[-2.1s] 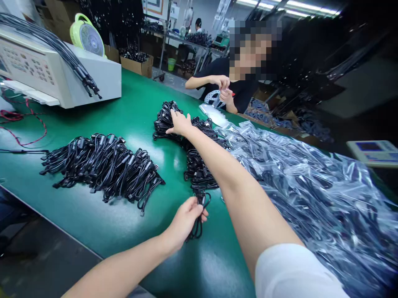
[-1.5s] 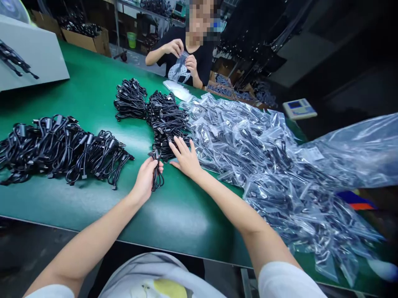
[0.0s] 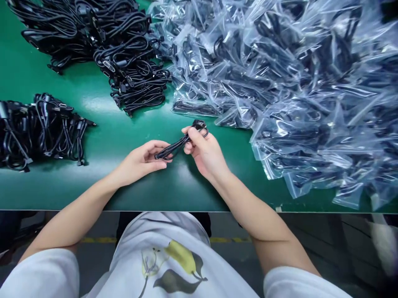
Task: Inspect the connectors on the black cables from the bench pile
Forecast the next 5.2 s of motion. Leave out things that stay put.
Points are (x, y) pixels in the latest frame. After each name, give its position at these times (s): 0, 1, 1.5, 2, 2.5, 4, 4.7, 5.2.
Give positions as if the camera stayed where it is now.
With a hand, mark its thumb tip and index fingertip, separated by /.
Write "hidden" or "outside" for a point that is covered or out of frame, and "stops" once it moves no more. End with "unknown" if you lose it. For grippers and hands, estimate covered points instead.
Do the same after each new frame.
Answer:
coiled black USB cable: (182, 142) (181, 143) (168, 168) (164, 166) (187, 147) (187, 140) (168, 147) (165, 149)
left hand: (168, 165)/(170, 148) (163, 156)/(163, 153) (159, 150)/(162, 140) (159, 150)/(161, 143) (165, 164)/(162, 167) (162, 169)/(160, 154) (165, 157)/(166, 155) (167, 158)/(168, 158)
right hand: (187, 127)/(183, 132) (185, 130)/(185, 132) (160, 159)/(164, 163) (158, 160)/(160, 162) (187, 134)/(186, 140) (187, 132)/(178, 128) (167, 148)/(174, 147) (169, 155)/(169, 147)

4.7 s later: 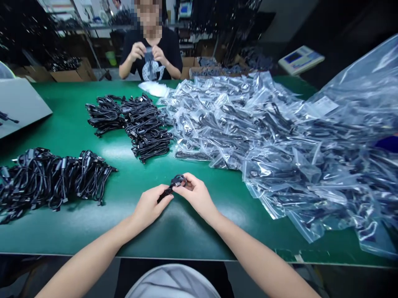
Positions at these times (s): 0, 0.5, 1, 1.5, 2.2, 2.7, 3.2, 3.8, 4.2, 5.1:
coiled black USB cable: (173, 186) (171, 188) (167, 193) (191, 192) (183, 206) (196, 186) (196, 192) (187, 202) (188, 198) (188, 196)
coiled black USB cable: hidden hidden hidden hidden (102, 188) (184, 189) (176, 190) (175, 187) (176, 185) (178, 187)
left hand: (171, 195)/(172, 194) (172, 195)/(174, 196) (165, 205)/(166, 203) (104, 192)/(99, 183) (105, 184)/(109, 184) (181, 191)/(181, 188) (171, 179)/(166, 178) (174, 183)/(166, 175) (173, 183)/(165, 176) (173, 182)/(169, 175)
right hand: (173, 186)/(178, 186) (174, 192)/(174, 185) (170, 194)/(173, 189) (177, 183)/(180, 183) (167, 197)/(160, 193) (183, 181)/(185, 177) (176, 193)/(181, 190) (185, 196)/(181, 198) (183, 195)/(182, 196) (182, 199)/(182, 192)

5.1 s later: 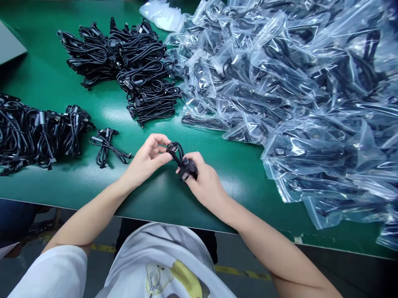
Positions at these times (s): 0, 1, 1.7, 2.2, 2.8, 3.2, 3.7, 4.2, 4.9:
coiled black USB cable: (190, 170) (216, 155) (226, 159) (231, 162) (200, 175) (199, 174) (205, 168) (191, 176) (187, 179)
coiled black USB cable: (179, 159) (199, 153) (205, 151) (216, 160) (192, 175) (192, 175) (197, 164) (186, 170) (184, 174)
coiled black USB cable: (112, 148) (112, 148) (112, 148) (112, 148) (101, 141) (118, 148) (182, 143) (171, 151) (172, 145)
left hand: (172, 153)/(168, 143) (187, 181)/(178, 174) (187, 181)/(178, 175) (157, 149)/(154, 146) (107, 148)/(103, 147) (127, 145)/(117, 138) (176, 145)/(166, 140) (175, 146)/(166, 137) (167, 138)/(157, 131)
right hand: (182, 172)/(183, 164) (196, 146)/(200, 143) (205, 151)/(200, 149) (204, 152)/(205, 158) (175, 174)/(176, 173) (178, 171)/(176, 167) (180, 164)/(181, 166) (186, 170)/(178, 166) (190, 163)/(182, 153)

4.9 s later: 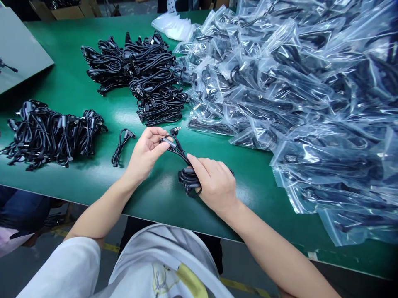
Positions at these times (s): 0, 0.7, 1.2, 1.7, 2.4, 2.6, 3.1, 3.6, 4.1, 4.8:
coiled black USB cable: (192, 182) (204, 180) (203, 183) (243, 162) (237, 172) (223, 178) (207, 176) (208, 174) (203, 174) (214, 170)
coiled black USB cable: (188, 177) (197, 178) (196, 181) (235, 157) (229, 165) (216, 174) (202, 172) (202, 169) (198, 169) (207, 166)
coiled black USB cable: (177, 148) (187, 165) (183, 169) (227, 148) (225, 160) (212, 168) (198, 169) (199, 164) (196, 165) (205, 161)
coiled black USB cable: (121, 147) (121, 147) (121, 147) (121, 147) (121, 147) (118, 147) (133, 150) (183, 160) (179, 162) (187, 157)
left hand: (173, 141)/(163, 135) (180, 155)/(181, 149) (180, 146)/(174, 156) (201, 187)/(191, 178) (159, 154)/(155, 145) (124, 145)/(122, 136) (145, 142)/(144, 140) (181, 149)/(177, 148) (179, 150)/(177, 144) (174, 152)/(174, 137)
right hand: (195, 167)/(187, 157) (182, 177)/(180, 178) (181, 180)/(179, 184) (220, 146)/(221, 142) (212, 166)/(219, 152) (198, 175)/(203, 163) (187, 176)/(191, 167) (185, 174)/(190, 170) (181, 174)/(189, 169) (191, 167)/(196, 164)

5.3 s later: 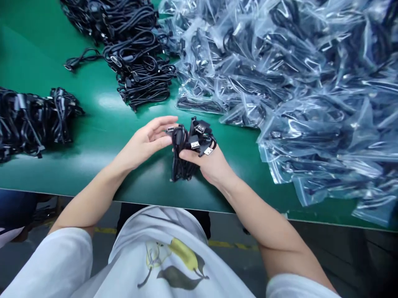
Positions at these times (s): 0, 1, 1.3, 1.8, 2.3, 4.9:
coiled black USB cable: (202, 149) (231, 134) (203, 146) outside (67, 62) hidden
coiled black USB cable: (196, 144) (225, 129) (197, 144) outside (65, 61) hidden
coiled black USB cable: (193, 139) (220, 125) (192, 142) outside (61, 59) hidden
coiled black USB cable: (179, 151) (210, 132) (186, 146) outside (60, 65) hidden
pile of coiled black cables: (28, 121) (28, 121) (28, 121) (28, 121) (18, 130) (78, 145)
left hand: (175, 141)/(175, 125) (187, 162)/(180, 155) (166, 165)/(172, 158) (83, 132)/(84, 123) (67, 134)/(65, 117) outside
right hand: (175, 155)/(181, 143) (213, 124)/(210, 122) (184, 147)/(190, 143) (100, 8)/outside (76, 67)/(70, 55) (151, 163)/(152, 157)

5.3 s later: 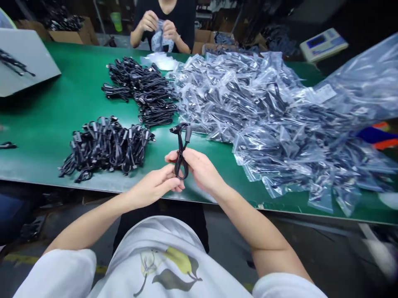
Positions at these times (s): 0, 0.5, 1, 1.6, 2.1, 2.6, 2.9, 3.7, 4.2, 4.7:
coiled black USB cable: (182, 151) (190, 137) (187, 143) (187, 145) (186, 141) (190, 146) (187, 146) (213, 137) (213, 137) (214, 142)
left hand: (181, 178)/(178, 181) (195, 139)/(185, 141) (189, 140)/(180, 146) (188, 140)/(184, 142) (183, 131)/(186, 136) (186, 134)/(190, 135) (186, 135)/(190, 136) (200, 153)/(199, 161) (200, 153)/(201, 161) (153, 149)/(148, 140)
right hand: (181, 149)/(170, 156) (192, 145)/(192, 150) (189, 150)/(190, 153) (184, 152)/(186, 156) (189, 148)/(186, 153) (192, 150)/(190, 150) (189, 152)/(187, 155) (204, 136)/(209, 134) (203, 138)/(210, 136) (201, 145)/(204, 143)

